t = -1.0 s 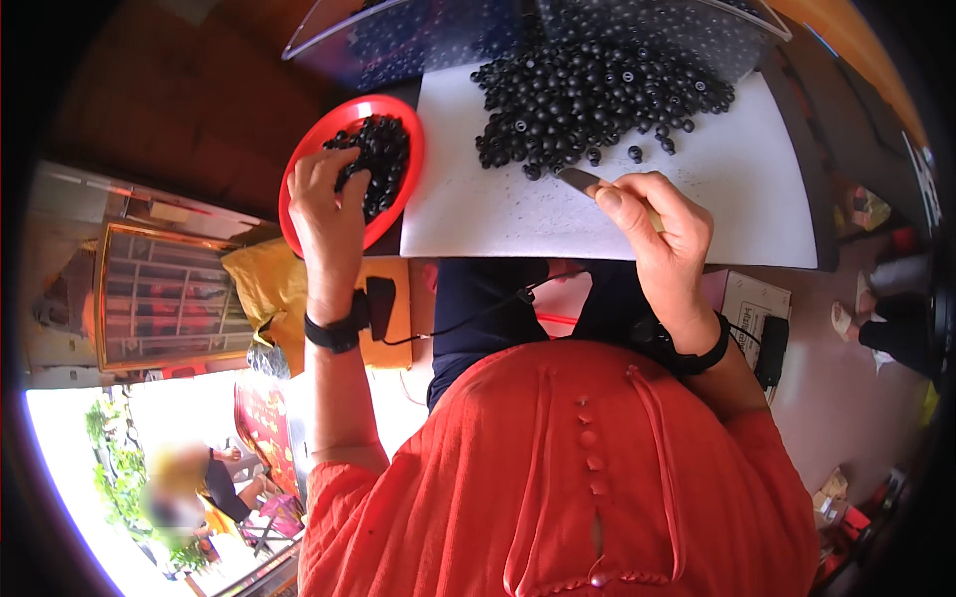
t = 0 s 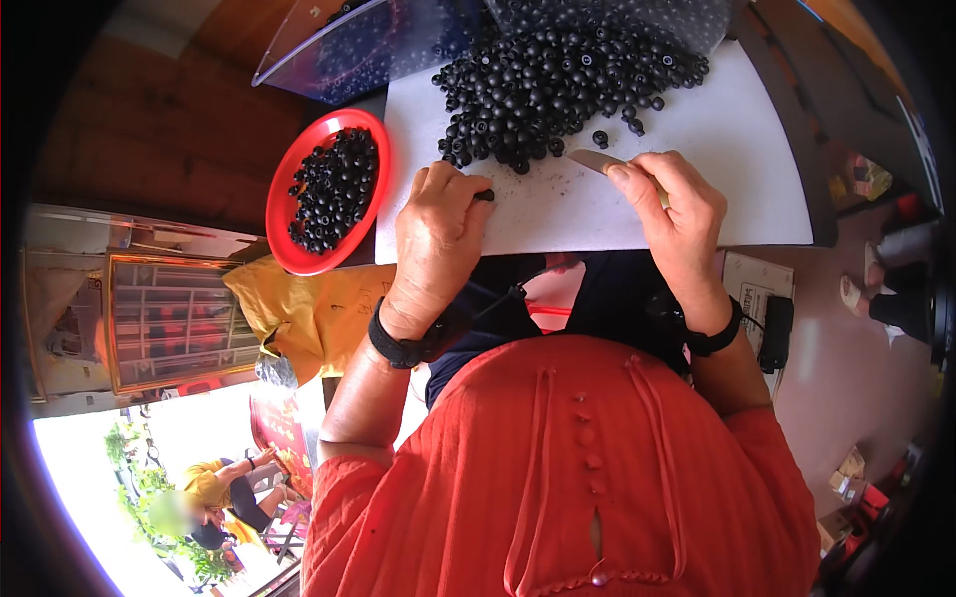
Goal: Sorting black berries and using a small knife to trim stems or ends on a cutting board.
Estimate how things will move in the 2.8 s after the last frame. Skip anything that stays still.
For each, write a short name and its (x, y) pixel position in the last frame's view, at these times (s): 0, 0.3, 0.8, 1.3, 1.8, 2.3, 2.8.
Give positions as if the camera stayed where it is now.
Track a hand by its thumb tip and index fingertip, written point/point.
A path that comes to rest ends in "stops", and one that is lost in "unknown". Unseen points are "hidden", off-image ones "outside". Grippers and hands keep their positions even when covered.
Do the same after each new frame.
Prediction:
small knife: (611, 167) (611, 169) (531, 190) (530, 192) (527, 196) (525, 202) (531, 196)
left hand: (483, 205)/(482, 192) (486, 208)/(492, 190) (481, 204)/(494, 186) (479, 203)/(496, 184) (479, 204)/(497, 179) (478, 209)/(493, 190) (476, 207)/(490, 183)
right hand: (615, 166)/(635, 172) (614, 169)/(632, 174) (538, 194)/(560, 198) (534, 193)/(556, 194) (530, 197)/(559, 200) (527, 205)/(558, 204) (539, 195)/(559, 193)

